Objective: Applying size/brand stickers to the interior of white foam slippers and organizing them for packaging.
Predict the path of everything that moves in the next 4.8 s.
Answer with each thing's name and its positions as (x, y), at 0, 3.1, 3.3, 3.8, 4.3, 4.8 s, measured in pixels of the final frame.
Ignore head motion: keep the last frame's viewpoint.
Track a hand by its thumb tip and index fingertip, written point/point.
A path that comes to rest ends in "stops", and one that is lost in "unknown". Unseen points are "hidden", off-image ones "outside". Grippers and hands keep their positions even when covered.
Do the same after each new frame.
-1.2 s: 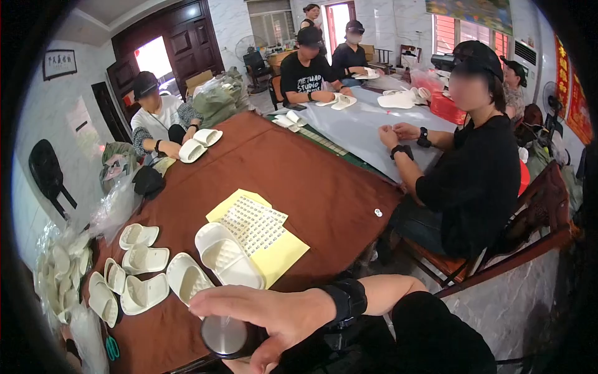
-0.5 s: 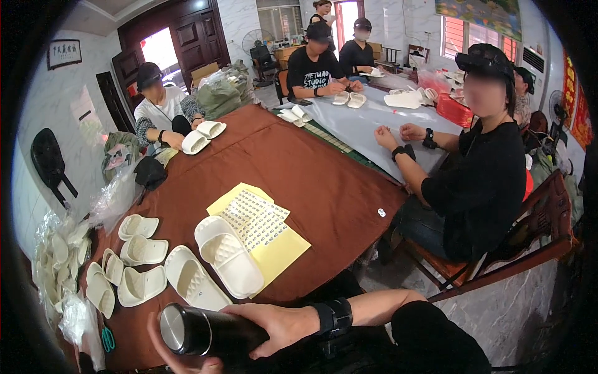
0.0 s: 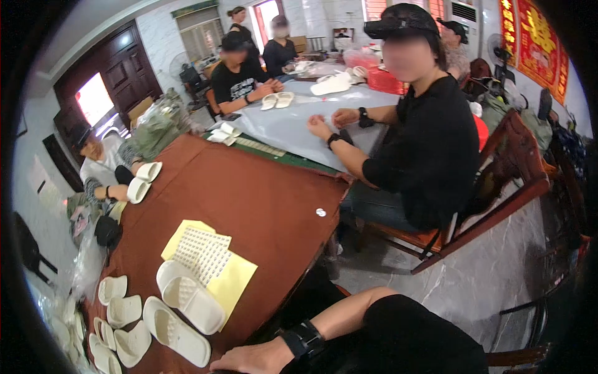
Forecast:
bunch of white foam slippers: (124, 323) (124, 323) (124, 323) (124, 323) (128, 325) (103, 201)

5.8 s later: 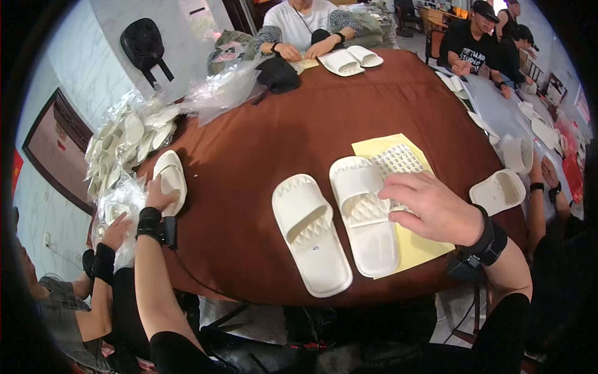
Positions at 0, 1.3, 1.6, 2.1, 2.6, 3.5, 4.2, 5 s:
white foam slipper: (171, 192) hidden (196, 174) (234, 202) (243, 223) stops
white foam slipper: (169, 168) (172, 166) (209, 148) (253, 162) (257, 166) stops
left hand: (178, 193)/(158, 174) (197, 175)/(193, 161) (198, 198)/(197, 179) (210, 230)/(217, 210) (256, 274)/(231, 241) (337, 274)/(330, 248) (365, 280)/(374, 259) (372, 268)/(372, 247)
right hand: (397, 217)/(387, 198) (399, 225)/(398, 211) (395, 227)/(392, 212) (410, 237)/(406, 220) (441, 215)/(438, 205) (384, 266)/(379, 247) (398, 252)/(394, 231) (409, 245)/(411, 227)

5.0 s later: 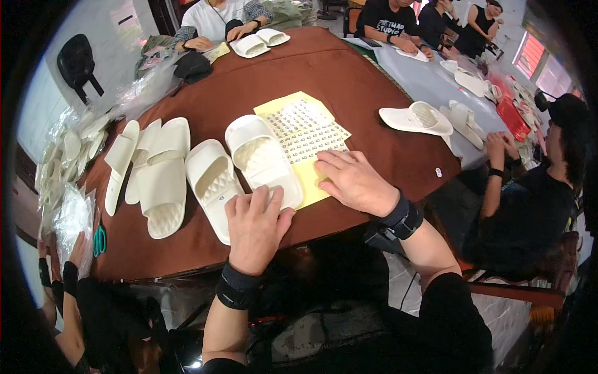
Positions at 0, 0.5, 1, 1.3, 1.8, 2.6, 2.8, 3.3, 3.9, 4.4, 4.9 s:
right hand: (321, 186)/(319, 168) (333, 149)/(330, 143) (325, 160)/(316, 153) (326, 159)/(317, 152) (326, 158)/(317, 151) (326, 157)/(319, 148) (327, 157)/(319, 149) (330, 153)/(321, 142) (283, 166)/(273, 158) (281, 165)/(271, 158) (286, 165)/(277, 158)

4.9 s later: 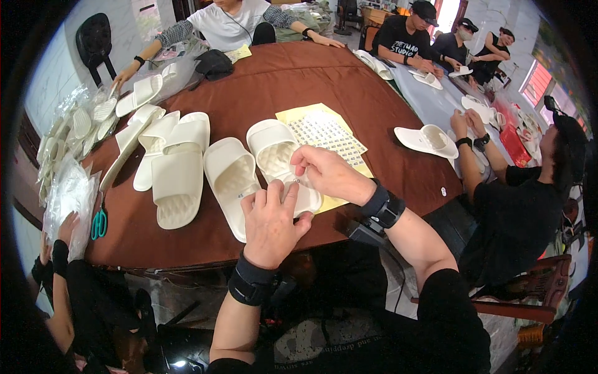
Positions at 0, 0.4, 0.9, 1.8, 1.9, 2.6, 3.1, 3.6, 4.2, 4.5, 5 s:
white foam slipper: (232, 180) (232, 180) (232, 180) (232, 180) (232, 180) (232, 180) (232, 180) (240, 190) (272, 160) (271, 155) (253, 150)
white foam slipper: (281, 165) (281, 165) (281, 165) (281, 165) (281, 165) (280, 163) (308, 164) (368, 158) (314, 130) (299, 125) (297, 144)
left hand: (304, 214)/(295, 186) (303, 216)/(294, 189) (300, 216)/(287, 190) (229, 213)/(222, 193) (231, 213)/(222, 194) (234, 216)/(222, 196) (219, 193)/(210, 167) (226, 176)/(223, 146) (252, 152)/(221, 116) (257, 148)/(223, 117) (252, 146)/(227, 118)
right hand: (305, 171)/(297, 163) (312, 171)/(300, 167) (296, 184)/(294, 181) (303, 141)/(295, 136) (295, 136)/(289, 126) (266, 146)/(265, 116) (296, 140)/(299, 110) (366, 130)/(364, 116) (322, 104)/(341, 94) (293, 112)/(312, 106) (313, 140)/(301, 116)

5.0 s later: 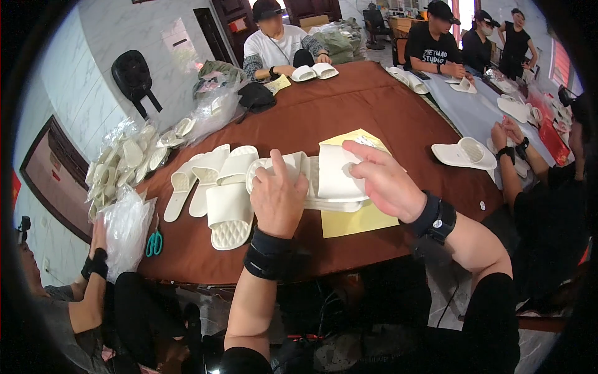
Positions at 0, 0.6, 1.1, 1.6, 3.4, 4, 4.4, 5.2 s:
white foam slipper: (297, 182) (332, 131) (346, 148) (352, 148) stops
white foam slipper: (335, 176) (378, 133) (381, 151) (388, 151) stops
left hand: (298, 176)/(272, 153) (334, 139)/(317, 117) (268, 188)/(262, 178) (221, 229)/(208, 214) (202, 209)/(201, 213) (201, 210)/(200, 214) (199, 210)/(198, 214) (221, 219)/(219, 214)
right hand: (350, 170)/(339, 147) (401, 114)/(387, 105) (391, 146)/(393, 130) (409, 141)/(410, 128) outside outside outside (379, 299)/(363, 314)

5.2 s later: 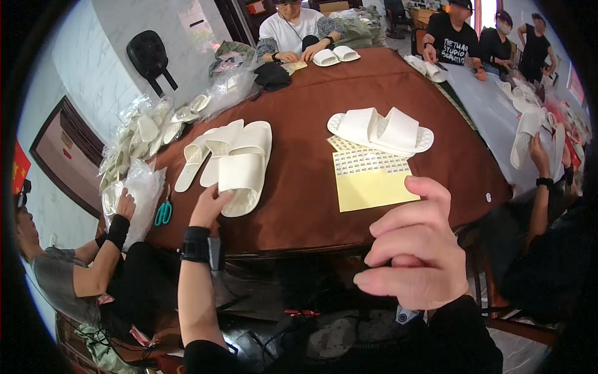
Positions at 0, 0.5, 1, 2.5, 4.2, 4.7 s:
white foam slipper: (241, 180) (243, 176) (241, 187) (279, 240) (281, 209) (268, 201)
white foam slipper: (253, 142) (253, 144) (254, 148) (313, 156) (334, 186) (320, 179)
left hand: (230, 190)/(230, 185) (232, 184)/(235, 178) (229, 198)/(237, 192) (254, 257)/(254, 229) (253, 160)/(261, 155) (257, 143)/(258, 134)
right hand: (375, 265)/(357, 277) (531, 286)/(510, 298) (502, 295)/(514, 288) (359, 201)/(360, 167) (356, 177)/(344, 168) (331, 170)/(318, 158)

